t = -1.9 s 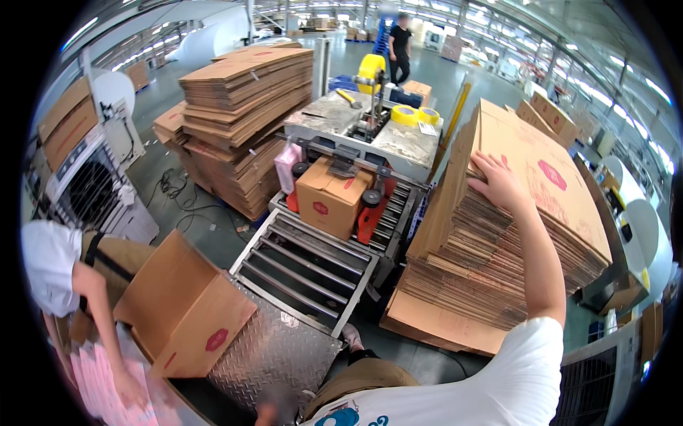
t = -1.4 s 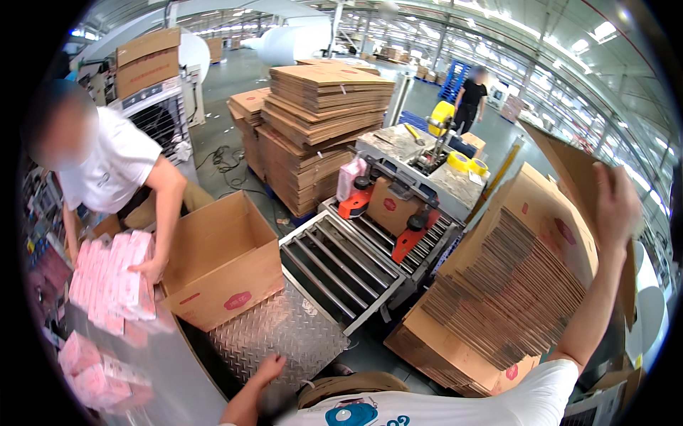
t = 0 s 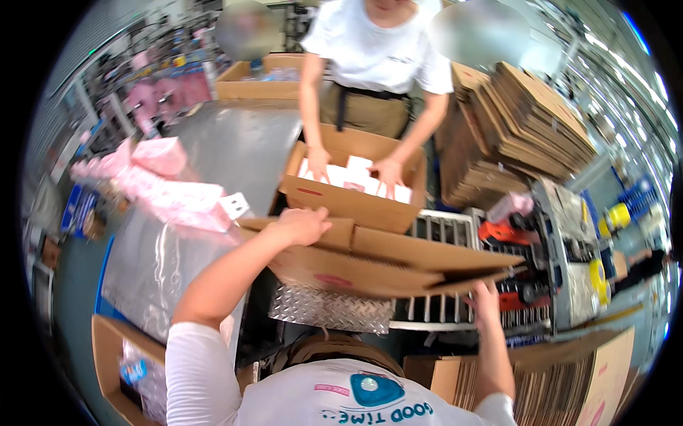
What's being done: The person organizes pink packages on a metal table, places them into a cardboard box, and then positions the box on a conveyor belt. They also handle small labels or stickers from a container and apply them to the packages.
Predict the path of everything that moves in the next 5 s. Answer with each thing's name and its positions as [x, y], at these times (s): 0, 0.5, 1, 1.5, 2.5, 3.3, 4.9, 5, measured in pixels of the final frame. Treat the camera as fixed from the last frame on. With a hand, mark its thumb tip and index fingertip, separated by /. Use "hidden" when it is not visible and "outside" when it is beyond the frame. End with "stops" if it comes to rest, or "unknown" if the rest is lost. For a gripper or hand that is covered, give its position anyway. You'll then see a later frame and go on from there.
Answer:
cardboard box with red logo: [374, 264] [373, 287] [366, 274] [349, 283] [404, 288] [382, 277] [288, 262] [288, 262]
left hand: [330, 224]/[318, 218] [354, 290]/[343, 262] [352, 198]/[349, 198] [310, 273]/[305, 247] [299, 274]/[311, 278] [288, 284]/[291, 286] [146, 185]/[132, 179] [148, 185]/[132, 179]
right hand: [476, 281]/[476, 273] [424, 340]/[438, 301] [413, 317]/[422, 286] [469, 275]/[445, 269] [358, 352]/[345, 319] [467, 283]/[465, 278] [223, 208]/[208, 194] [212, 200]/[198, 186]

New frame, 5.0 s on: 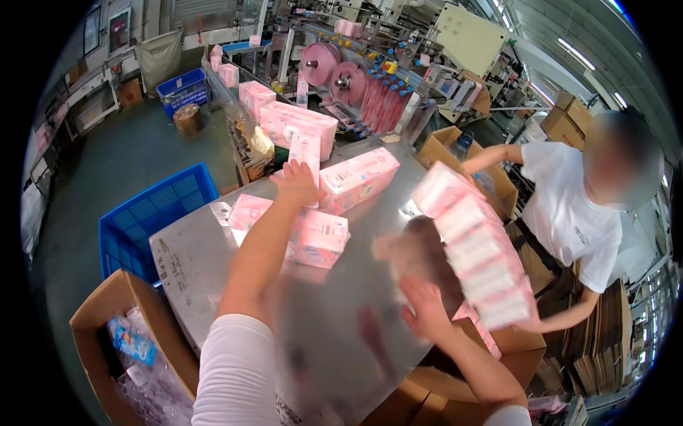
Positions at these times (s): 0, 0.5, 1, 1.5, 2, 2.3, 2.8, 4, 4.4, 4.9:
pink tissue pack: [290, 230] [290, 230] [305, 332] [306, 335] [306, 335] [291, 344] [468, 403] [412, 425] hidden hidden
pink tissue pack: [304, 162] [279, 191] [248, 310] [266, 313] [266, 313] [256, 348] [448, 396] [397, 409] hidden hidden
pink tissue pack: [357, 179] [351, 185] [353, 326] [354, 331] [354, 331] [340, 347] [495, 411] outside hidden hidden
pink tissue pack: [298, 127] [298, 127] [298, 127] [339, 202] [397, 288] [386, 343] [539, 421] outside hidden hidden
pink tissue pack: [257, 98] [257, 98] [257, 98] [288, 204] [199, 253] [202, 307] [380, 347] [382, 393] hidden hidden
left hand: [317, 195]/[299, 164] [256, 236]/[266, 193] [271, 387]/[265, 343] [315, 183]/[295, 157] [204, 267]/[188, 226] [204, 307]/[213, 309] [376, 385]/[374, 361] [180, 415]/[176, 412] [208, 396]/[205, 397] [140, 398]/[144, 392]
right hand: [408, 309]/[405, 283] [351, 200]/[353, 171] [354, 301]/[354, 305] [341, 215]/[334, 184] [380, 282]/[383, 278] [388, 324]/[376, 331] outside/[511, 410] [420, 411]/[431, 404] [402, 382]/[409, 380] [401, 394]/[406, 385]

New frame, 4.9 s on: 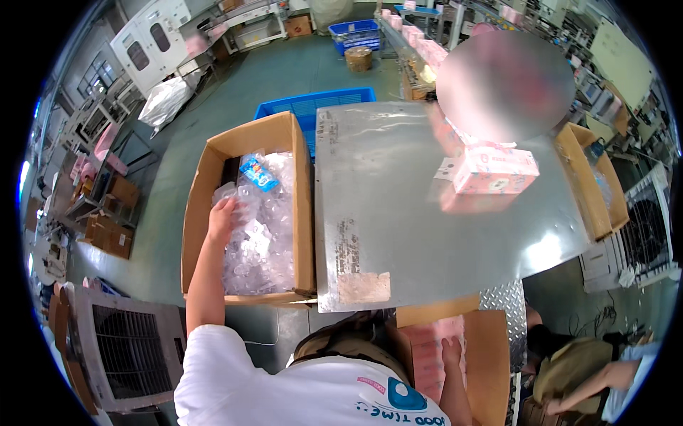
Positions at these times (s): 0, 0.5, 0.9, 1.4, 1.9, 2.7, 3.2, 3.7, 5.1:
clear plastic adhesive hooks: [229, 199] [445, 297] [459, 340] hidden hidden hidden hidden hidden hidden
pink tissue pack: [494, 170] [494, 170] [494, 170] [494, 170] [494, 170] [494, 170] [485, 197] [422, 168] [446, 391]
pink tissue pack: hidden hidden [509, 178] [509, 178] [506, 194] [599, 234] [510, 215] [450, 191] [446, 417]
pink tissue pack: hidden hidden [465, 121] [465, 121] [456, 147] [414, 167] [417, 163] [358, 140] [447, 331]
pink tissue pack: hidden hidden hidden [481, 68] [481, 68] [481, 68] [472, 147] [387, 156] [445, 363]
pink tissue pack: hidden hidden hidden hidden hidden [454, 57] [454, 57] [459, 117] outside
left hand: [233, 200]/[239, 201] [448, 283]/[455, 284] [448, 306]/[456, 308] [262, 192]/[256, 175] [471, 152]/[470, 138] [444, 178]/[446, 164] [454, 215]/[464, 191] [362, 169]/[360, 133] [426, 340]/[437, 335]
right hand: [442, 339]/[451, 336] [449, 320]/[443, 313] [465, 349]/[462, 346] [487, 346]/[499, 334] [503, 205]/[497, 176] [606, 250]/[618, 246] [505, 222]/[505, 227] [461, 136]/[482, 116] outside

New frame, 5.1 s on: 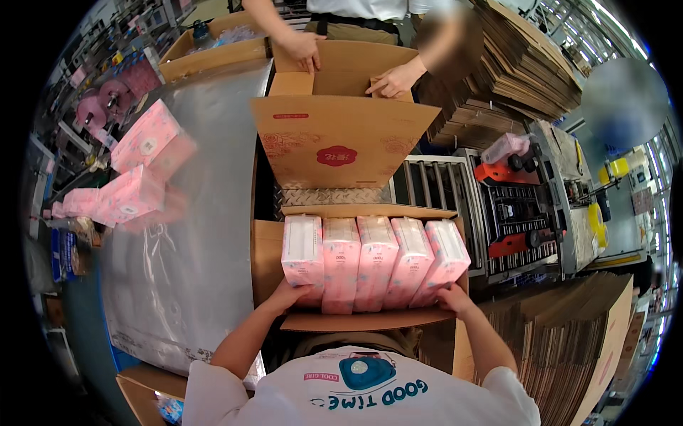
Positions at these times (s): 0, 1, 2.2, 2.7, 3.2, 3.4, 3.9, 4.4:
cardboard box with red logo: [363, 272] [363, 272] [431, 261] [426, 248] [469, 216] [498, 194] [520, 194] [573, 231]
pink tissue pack: [375, 263] [367, 269] [412, 261] hidden hidden hidden hidden hidden
pink tissue pack: [408, 263] [398, 270] [426, 260] hidden hidden hidden hidden hidden
pink tissue pack: [303, 261] [301, 271] [378, 265] hidden hidden hidden hidden hidden
pink tissue pack: [339, 264] [333, 270] [395, 264] hidden hidden hidden hidden hidden
left hand: [307, 287]/[306, 271] [331, 251]/[312, 231] [375, 288]/[369, 261] [352, 198]/[344, 196] [381, 242]/[355, 233] [410, 211]/[387, 197] [457, 208]/[443, 195] [306, 285]/[297, 286]
right hand: [437, 293]/[436, 289] [385, 252]/[407, 230] [449, 294]/[455, 284] [451, 266]/[481, 247] [470, 223]/[488, 212] [472, 213]/[483, 197] [513, 208]/[520, 204] [581, 246]/[580, 239]

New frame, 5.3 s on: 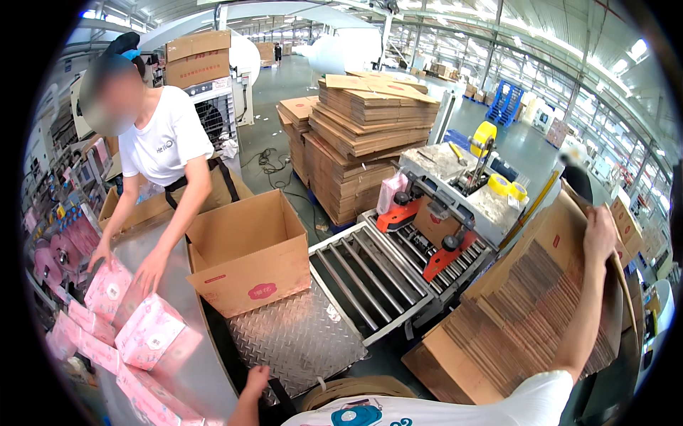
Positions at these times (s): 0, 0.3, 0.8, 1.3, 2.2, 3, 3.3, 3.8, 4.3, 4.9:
cardboard box with red logo: [603, 250] [545, 210] [300, 306] [301, 301] [314, 328] [306, 331] [291, 335] [335, 286] [321, 314] [281, 338]
left hand: [265, 369]/[267, 373] [285, 321]/[274, 306] [252, 326]/[240, 319] [277, 350]/[266, 329] [271, 327]/[252, 310] [271, 340]/[254, 321] [229, 346]/[213, 331] [260, 344]/[270, 340] [257, 387]/[260, 392] outside
right hand: [588, 211]/[592, 213] [618, 275]/[625, 235] [387, 239]/[393, 233] [358, 237]/[379, 219] [360, 319]/[352, 289] [380, 279]/[376, 273] [365, 302]/[362, 312] [357, 275]/[347, 272] [378, 264]/[376, 259] [293, 281]/[288, 260]

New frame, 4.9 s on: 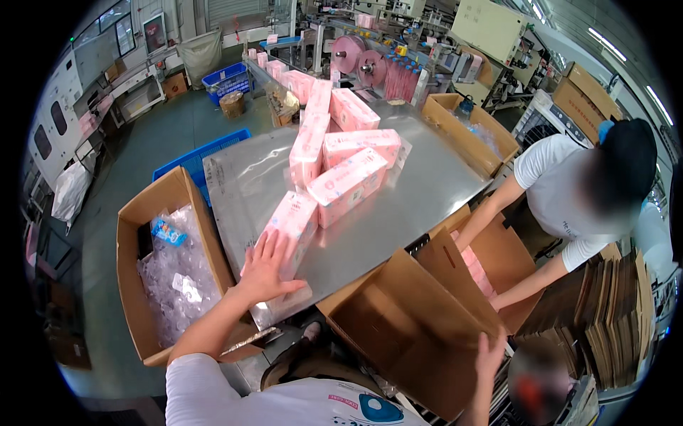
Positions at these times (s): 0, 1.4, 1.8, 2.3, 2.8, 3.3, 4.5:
cardboard box with red logo: [411, 330] [398, 314] stops
pink tissue pack: [286, 234] [248, 229] [229, 202] [233, 192] [235, 191] [235, 205] [334, 203]
pink tissue pack: [309, 147] [274, 194] [255, 167] [254, 148] [254, 148] [254, 148] [397, 231]
pink tissue pack: [347, 186] [308, 200] [283, 165] [279, 146] [279, 146] [279, 146] [451, 242]
pink tissue pack: hidden [308, 89] [308, 89] [308, 89] [319, 144] [330, 178] [494, 288]
pink tissue pack: hidden [273, 55] [273, 55] [273, 55] [273, 55] [276, 80] [518, 237]
left hand: [294, 286]/[286, 247] [269, 255]/[248, 218] [255, 217]/[232, 188] [257, 199]/[234, 177] [257, 199]/[236, 174] [227, 191]/[222, 187] [314, 231]/[329, 220]
right hand: [478, 337]/[496, 326] [315, 222]/[329, 212] [288, 181]/[298, 172] [295, 129]/[304, 117] [321, 160]/[334, 134] [315, 113]/[324, 89] [503, 330]/[504, 313]

